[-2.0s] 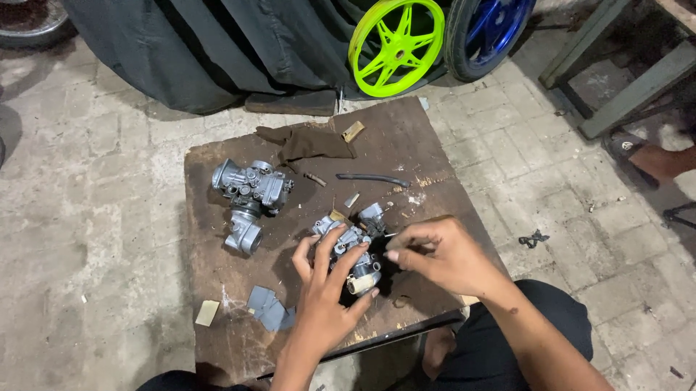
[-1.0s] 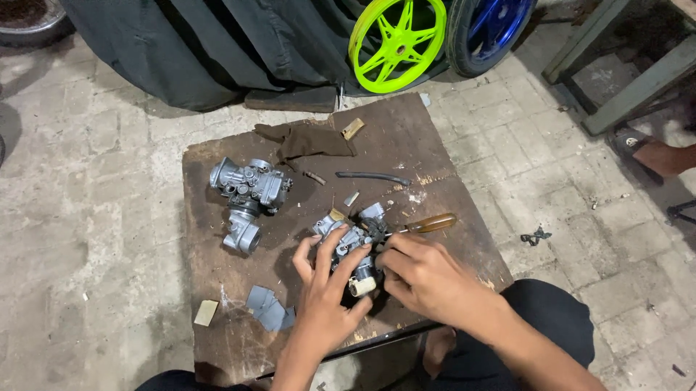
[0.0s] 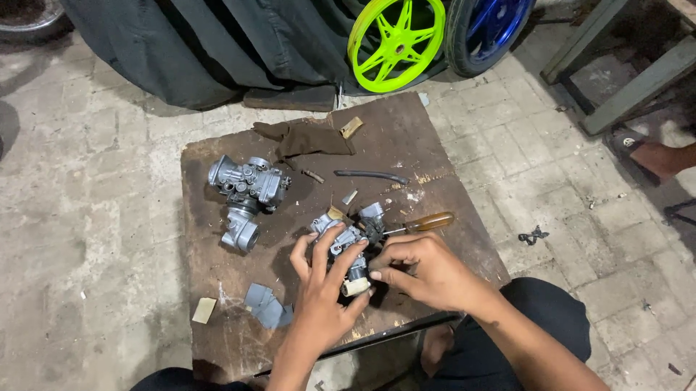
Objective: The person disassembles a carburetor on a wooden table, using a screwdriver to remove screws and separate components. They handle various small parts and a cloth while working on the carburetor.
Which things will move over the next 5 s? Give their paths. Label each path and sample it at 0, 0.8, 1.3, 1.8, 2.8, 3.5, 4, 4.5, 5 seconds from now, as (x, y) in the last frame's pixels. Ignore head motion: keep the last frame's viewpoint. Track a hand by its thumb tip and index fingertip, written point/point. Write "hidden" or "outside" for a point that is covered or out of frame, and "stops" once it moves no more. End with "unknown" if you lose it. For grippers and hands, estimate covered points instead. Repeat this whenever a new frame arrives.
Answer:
right hand: (371, 276)/(369, 273) (375, 270)/(377, 269) (376, 271)/(378, 268) (377, 268)/(381, 269) (374, 268)/(375, 269) (374, 268)/(376, 271) (375, 268)/(378, 270) (379, 269)/(379, 268) (392, 266)/(390, 266)

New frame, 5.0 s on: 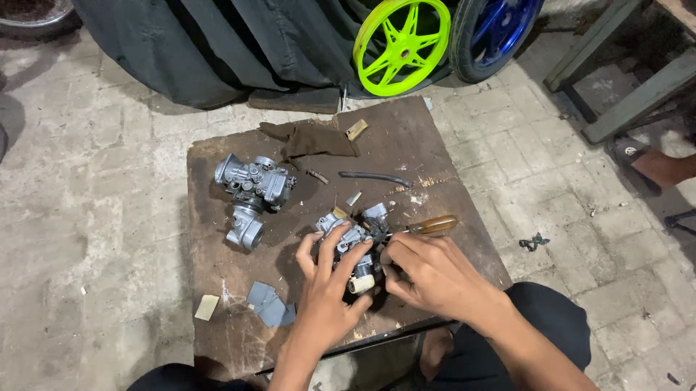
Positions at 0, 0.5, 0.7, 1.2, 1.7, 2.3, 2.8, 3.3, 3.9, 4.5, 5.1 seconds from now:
right hand: (397, 266)/(395, 265) (392, 260)/(400, 261) (392, 263)/(397, 263) (380, 269)/(390, 268) (383, 266)/(385, 268) (380, 273)/(379, 271) (380, 277)/(379, 269) (377, 267)/(383, 272) stops

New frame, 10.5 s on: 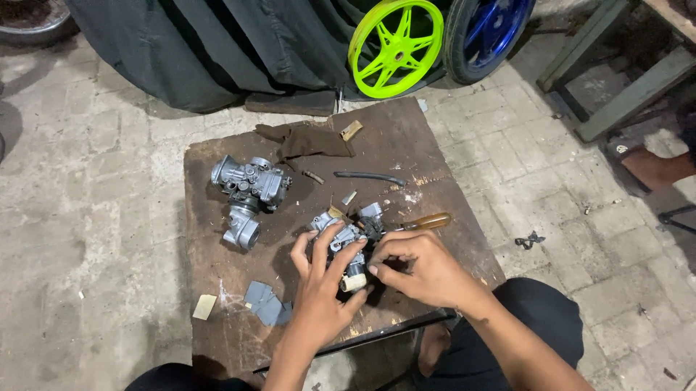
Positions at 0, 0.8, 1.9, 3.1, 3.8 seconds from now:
right hand: (371, 268)/(369, 269) (377, 262)/(376, 267) (375, 258)/(396, 276) (381, 262)/(391, 265) (372, 268)/(379, 263)

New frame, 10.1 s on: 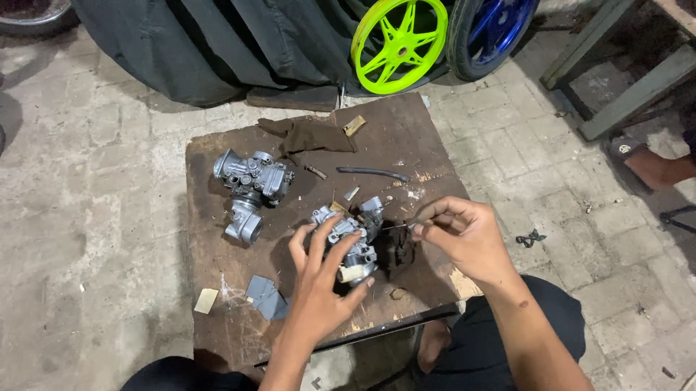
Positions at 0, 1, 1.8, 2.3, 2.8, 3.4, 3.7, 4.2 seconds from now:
carburetor with cream plastic fitting: (346, 241) (339, 241) (334, 238) (336, 239) (335, 236) stops
amber-handled screwdriver: (419, 223) (420, 223) (420, 265) (404, 281) (425, 270) (403, 282) (410, 266) (409, 269)
left hand: (373, 281)/(361, 233) (354, 279)/(363, 252) (354, 277)/(357, 254) (359, 279)/(363, 256) (351, 275)/(357, 252) (355, 278)/(361, 254) (353, 277)/(360, 254) (189, 347)/(181, 276)
right hand: (414, 230)/(418, 225) (425, 231)/(424, 223) (420, 268)/(419, 266) (401, 287)/(405, 286) (432, 277)/(432, 275) (414, 290)/(418, 295) (418, 273)/(411, 275) (403, 270)/(404, 272)

